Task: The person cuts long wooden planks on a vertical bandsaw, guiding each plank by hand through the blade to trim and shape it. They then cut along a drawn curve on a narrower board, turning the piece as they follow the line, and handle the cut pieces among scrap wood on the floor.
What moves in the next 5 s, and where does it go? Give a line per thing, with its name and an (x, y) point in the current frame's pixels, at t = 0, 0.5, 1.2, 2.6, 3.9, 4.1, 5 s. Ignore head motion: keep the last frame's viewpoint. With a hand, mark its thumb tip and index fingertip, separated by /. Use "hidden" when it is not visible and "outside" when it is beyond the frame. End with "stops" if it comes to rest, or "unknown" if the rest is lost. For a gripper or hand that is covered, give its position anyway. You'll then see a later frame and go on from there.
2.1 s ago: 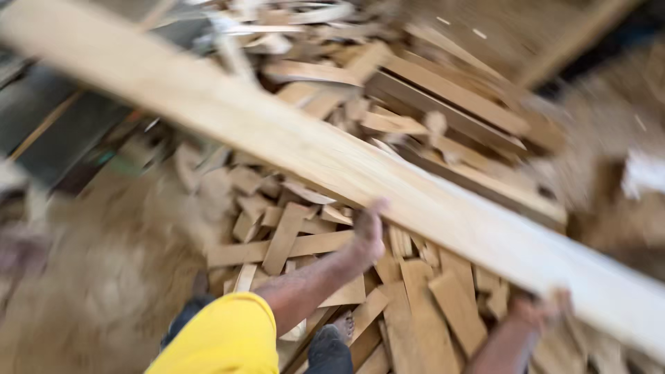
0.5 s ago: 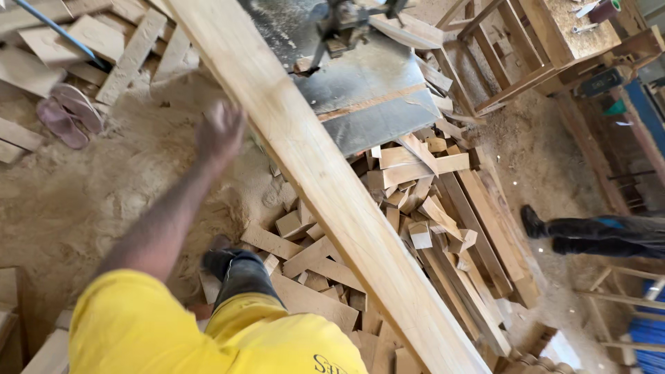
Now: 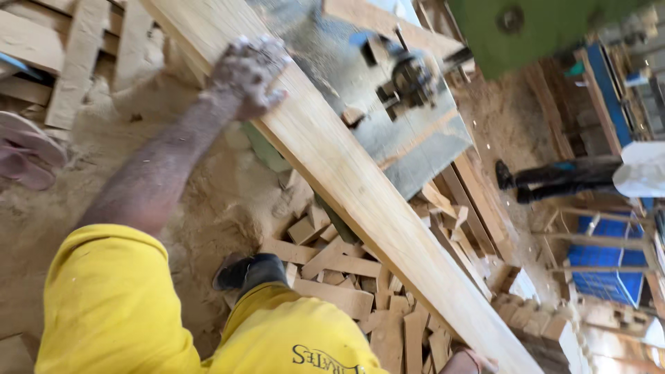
long pale wooden plank: (343, 177) (332, 176) (319, 168) (310, 152) (315, 143) (316, 141) (324, 141)
left hand: (285, 95)/(283, 60) (276, 104)/(281, 58) (253, 130)/(277, 63) (220, 112)/(273, 56) (235, 114)/(284, 61) (241, 116)/(288, 61) (250, 114)/(294, 57)

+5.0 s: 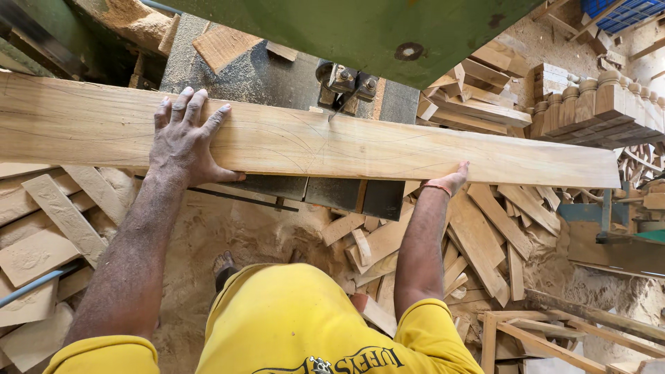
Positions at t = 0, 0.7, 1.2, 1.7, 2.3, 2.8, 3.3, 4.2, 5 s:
long pale wooden plank: (306, 143) (304, 136) (315, 125) (304, 139) (306, 137) (306, 135) (306, 134) (302, 127) (291, 137)
left hand: (238, 181)/(225, 106) (242, 178)/(227, 103) (253, 158)/(234, 87) (241, 177)/(226, 104) (243, 176)/(226, 103) (243, 173)/(225, 102) (245, 174)/(226, 100) (246, 171)/(228, 94) (226, 179)/(211, 108)
right hand: (472, 157)/(460, 145) (473, 151)/(462, 138) (480, 134)/(462, 113) (473, 146)/(463, 134) (472, 145)/(462, 137) (474, 141)/(462, 125) (470, 140)/(462, 129) (472, 134)/(459, 127) (470, 137)/(450, 136)

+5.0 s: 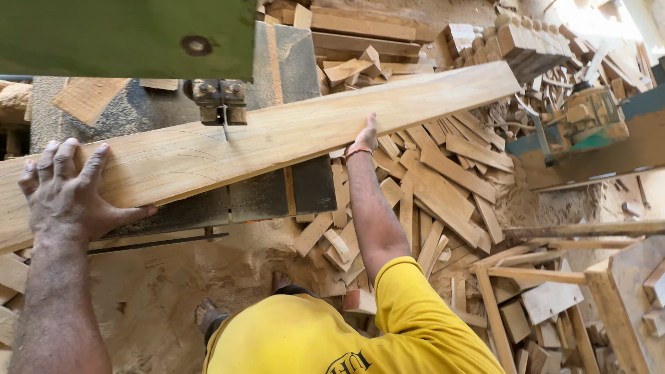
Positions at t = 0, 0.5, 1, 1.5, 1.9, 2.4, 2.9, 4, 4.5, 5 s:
long pale wooden plank: (203, 156) (205, 225) (170, 257) (102, 278) outside outside outside outside outside outside
left hand: (149, 220)/(104, 152) (132, 291)/(94, 232) (79, 347)/(15, 306) outside outside outside outside outside outside outside
right hand: (377, 102)/(364, 108) (377, 144)/(369, 145) (343, 187)/(357, 194) (199, 254)/(197, 247) (102, 295)/(105, 288) (221, 266)/(222, 256) (308, 145)/(310, 139) (302, 125)/(304, 119) (298, 115)/(300, 109) (296, 106)/(298, 102)

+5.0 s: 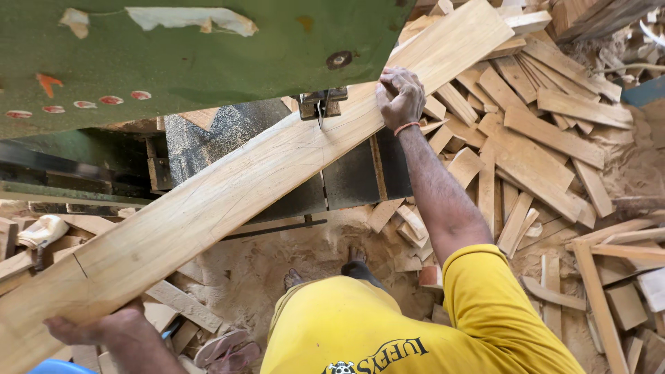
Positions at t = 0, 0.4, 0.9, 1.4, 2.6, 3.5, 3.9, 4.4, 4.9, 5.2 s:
long pale wooden plank: (135, 255) (128, 243) (118, 237) (117, 237) (164, 271) (155, 267) stops
short pale wooden board: hidden hidden hidden hidden (410, 72) (392, 129) (372, 157) (308, 263) outside outside
left hand: (44, 327)/(56, 291) (36, 316)/(50, 287) (50, 303)/(56, 266) (24, 331)/(20, 291) (175, 270)/(194, 265) (297, 252)/(307, 240) (339, 256)/(332, 240) outside/(239, 359) outside outside
right hand: (380, 85)/(381, 80) (379, 77)/(382, 70) (370, 60)/(374, 53) (353, 68)/(353, 60) (358, 150)/(364, 109) (352, 199)/(400, 165) (400, 192)/(386, 183) (323, 269)/(314, 268) outside outside

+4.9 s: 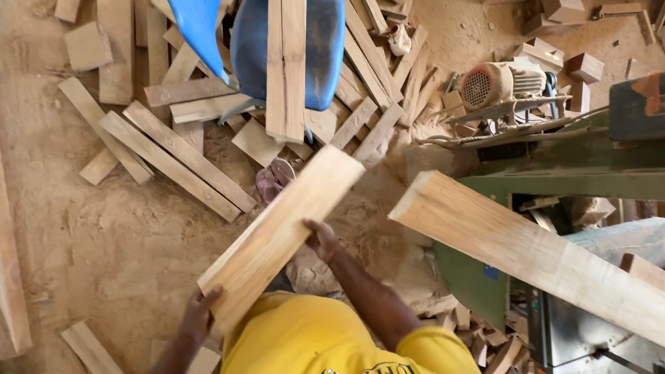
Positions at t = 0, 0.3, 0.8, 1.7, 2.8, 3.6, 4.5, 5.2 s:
long pale wooden plank: (566, 268) (566, 268) (566, 268) (525, 330) (538, 362) (525, 356) (519, 359) outside
short pale wooden board: (281, 234) (268, 172) (276, 96) stops
left hand: (221, 283)/(226, 274) (241, 226)/(242, 221) (308, 139)/(301, 151) (353, 264)/(352, 244) (362, 365)/(356, 347) (390, 327)/(387, 316) (494, 355)/(477, 325) outside
right hand: (303, 214)/(297, 213) (282, 166)/(279, 163) (345, 287)/(349, 288) (387, 300)/(403, 296) outside outside outside outside

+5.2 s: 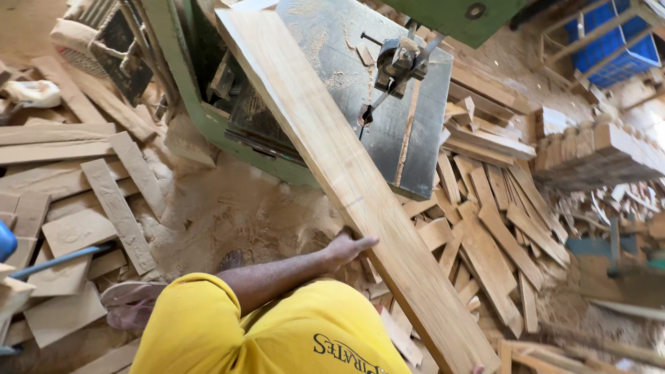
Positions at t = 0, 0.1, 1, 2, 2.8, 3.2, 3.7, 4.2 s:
long pale wooden plank: (366, 203) (368, 203) (316, 153) (321, 169) (334, 151) (334, 151) (337, 146) (339, 141)
left hand: (376, 237)/(367, 232) (372, 228)/(365, 233) (310, 164)/(310, 175) (246, 207)/(261, 144) (260, 202)/(267, 141) (263, 204)/(267, 142) (262, 201)/(267, 139) (262, 196)/(270, 133)
right hand: (485, 334)/(474, 331) (496, 321)/(485, 318) (539, 193)/(515, 182) (401, 183)/(414, 166) (402, 163)/(415, 145) (403, 161)/(415, 144) (403, 158)/(415, 139) (403, 153)/(415, 135)

